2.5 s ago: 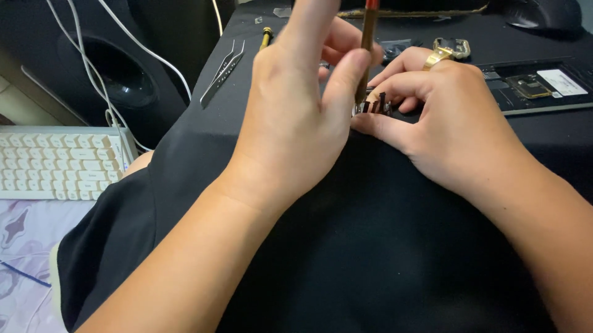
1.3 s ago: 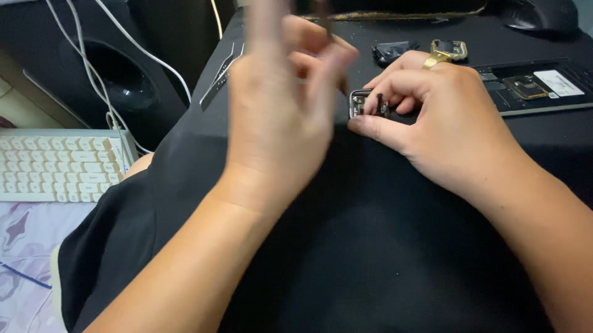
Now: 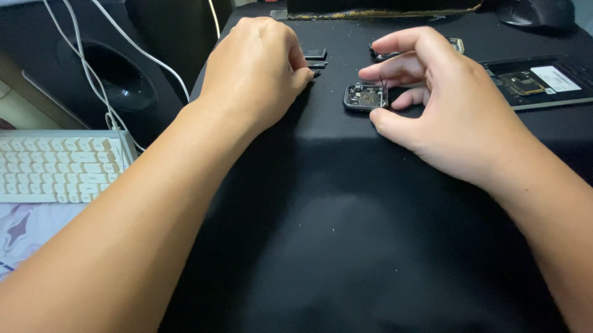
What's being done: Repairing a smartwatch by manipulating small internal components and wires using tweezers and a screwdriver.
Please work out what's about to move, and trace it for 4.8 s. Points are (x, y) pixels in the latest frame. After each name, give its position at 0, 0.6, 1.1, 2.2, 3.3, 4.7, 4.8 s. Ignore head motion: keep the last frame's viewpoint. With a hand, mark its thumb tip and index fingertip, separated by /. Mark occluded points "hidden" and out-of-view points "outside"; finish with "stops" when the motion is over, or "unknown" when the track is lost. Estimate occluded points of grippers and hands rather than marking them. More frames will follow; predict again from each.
open smartwatch case: (365, 97) (356, 101) (352, 111) (354, 113) (360, 111) (346, 115) (348, 117)
left hand: (302, 70)/(298, 76) (304, 83)/(302, 85) (317, 94)/(307, 85) (329, 108)/(338, 85) (349, 99)/(348, 91) (309, 106)/(329, 72) (306, 109)/(332, 74)
right hand: (374, 117)/(375, 56) (362, 120)/(355, 61) (346, 131)/(349, 99) (345, 138)/(353, 99) (340, 140)/(359, 105) (351, 104)/(348, 107) (353, 106)/(347, 109)

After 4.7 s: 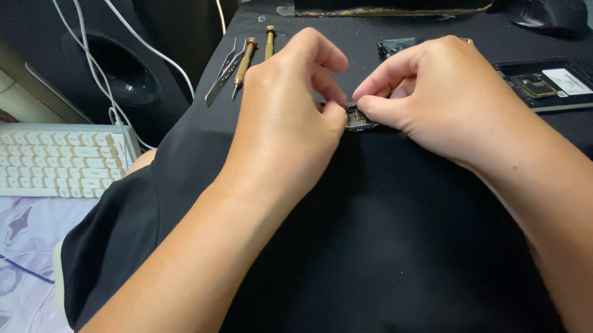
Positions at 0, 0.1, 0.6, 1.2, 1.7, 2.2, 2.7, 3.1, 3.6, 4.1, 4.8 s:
open smartwatch case: (359, 117) (361, 119) (365, 122) (361, 121) (363, 122) (365, 124) (367, 125) (367, 117) (374, 120) (379, 121) (382, 121)
left hand: (323, 108)/(344, 73) (319, 111)/(347, 75) (319, 119)/(357, 67) (327, 112)/(347, 70) (329, 122)/(357, 60) (337, 119)/(353, 43) (332, 120)/(336, 40) (340, 118)/(330, 50) (349, 119)/(334, 52) (352, 118)/(343, 51) (351, 118)/(348, 52)
right hand: (364, 106)/(360, 109) (365, 108)/(359, 111) (373, 112)/(361, 109) (368, 108)/(361, 114) (361, 111)/(359, 112) (368, 115)/(359, 109) (377, 117)/(364, 112) (378, 112)/(369, 113) (387, 107)/(381, 117) (383, 108)/(388, 114) (398, 106)/(391, 112)

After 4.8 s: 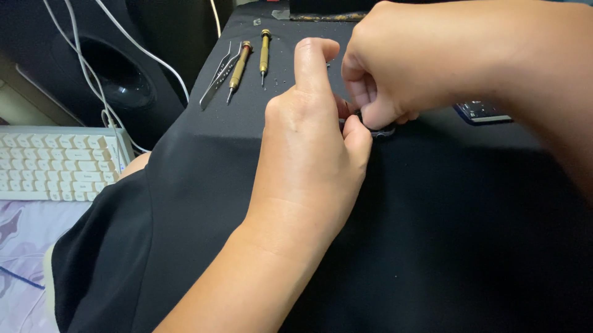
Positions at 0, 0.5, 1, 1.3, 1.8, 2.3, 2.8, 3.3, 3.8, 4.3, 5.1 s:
open smartwatch case: (373, 127) (370, 124) (373, 119) (374, 118) (377, 114) (378, 112) (377, 117) (363, 113) (362, 116) (376, 113) (380, 111)
brass screwdriver with red band: (238, 69) (238, 69) (238, 69) (238, 69) (238, 69) (238, 69) (238, 69) (238, 69) (238, 69) (244, 57) (243, 38)
left hand: (343, 124)/(340, 59) (347, 120)/(337, 66) (347, 121)/(339, 66) (347, 121)/(337, 68) (362, 120)/(341, 71) (361, 122)/(342, 76) (378, 109)/(335, 66) (342, 97)/(357, 109) (342, 98)/(355, 107) (240, 58)/(239, 61) (239, 48)/(224, 64)
right hand: (390, 112)/(383, 118) (363, 125)/(366, 109) (378, 138)/(367, 120) (375, 137)/(362, 123) (375, 134)/(364, 124) (379, 127)/(367, 123) (362, 135)/(407, 87) (372, 111)/(400, 99) (367, 123)/(383, 101) (363, 131)/(380, 85) (366, 131)/(381, 86)

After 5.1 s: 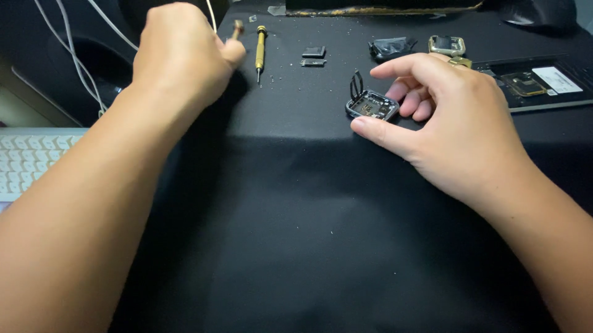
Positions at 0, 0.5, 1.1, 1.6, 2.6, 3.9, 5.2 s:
open smartwatch case: (372, 107) (365, 107) (362, 104) (359, 104) (359, 104) (356, 97) (361, 96)
brass screwdriver with red band: (234, 35) (200, 29) (223, 41) (247, 31) (322, 51) (328, 50) (333, 53)
left hand: (231, 45)/(216, 62) (211, 26)/(194, 16) (222, 30)/(204, 17) (240, 9)/(229, 5) (329, 38)/(308, 32) (344, 57)/(324, 32) (349, 57)/(337, 47)
right hand: (359, 127)/(373, 81) (361, 128)/(364, 81) (358, 127)/(362, 81) (362, 109)/(368, 73) (371, 99)/(378, 96) (358, 104)/(380, 84) (363, 106)/(380, 89)

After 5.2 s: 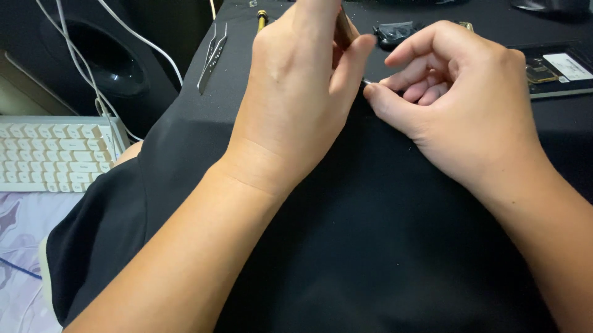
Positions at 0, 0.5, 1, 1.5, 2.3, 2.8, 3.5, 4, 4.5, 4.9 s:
open smartwatch case: (368, 83) (374, 86) (377, 85) (381, 86) (389, 90) (385, 89) (370, 86) (369, 86) stops
brass screwdriver with red band: (344, 30) hidden hidden hidden hidden hidden (217, 45) (227, 49) (228, 48) (279, 35)
left hand: (357, 40)/(346, 28) (363, 34)/(357, 33) (346, 35)/outside (372, 43)/(358, 15) (339, 67)/(373, 19) (335, 64)/(370, 12) (204, 37)/(186, 9) (215, 35)/(207, 13) (217, 39)/(205, 12) outside/(271, 6)
right hand: (370, 94)/(388, 75) (369, 93)/(389, 71) (370, 97)/(388, 69) (371, 97)/(387, 68) (371, 96)/(385, 65) (371, 98)/(387, 66) (372, 106)/(378, 60) (368, 107)/(378, 60) (373, 84)/(383, 72) (373, 83)/(380, 60)

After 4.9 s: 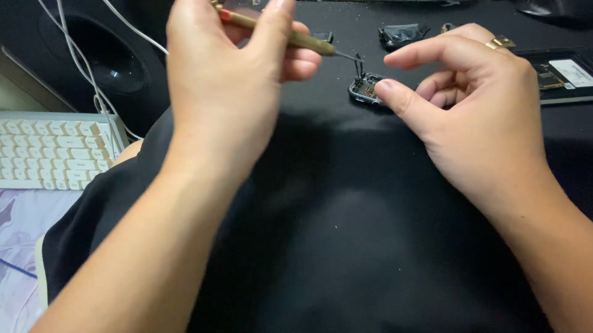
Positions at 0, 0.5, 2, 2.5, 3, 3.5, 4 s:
brass screwdriver with red band: (285, 37) (315, 44) (207, 44) (219, 37) (222, 25) (236, 76) (244, 128)
left hand: outside/(277, 7) outside/(295, 21) (205, 17)/(205, 24) (215, 5)/(215, 11) outside/(223, 4) outside/(241, 17) (261, 50)/(283, 65)
right hand: (379, 86)/(387, 63) (377, 85)/(385, 71) (394, 19)/(389, 28) (389, 28)/(389, 44) (390, 35)/(384, 42) (393, 36)/(386, 45) (437, 34)/(409, 21)

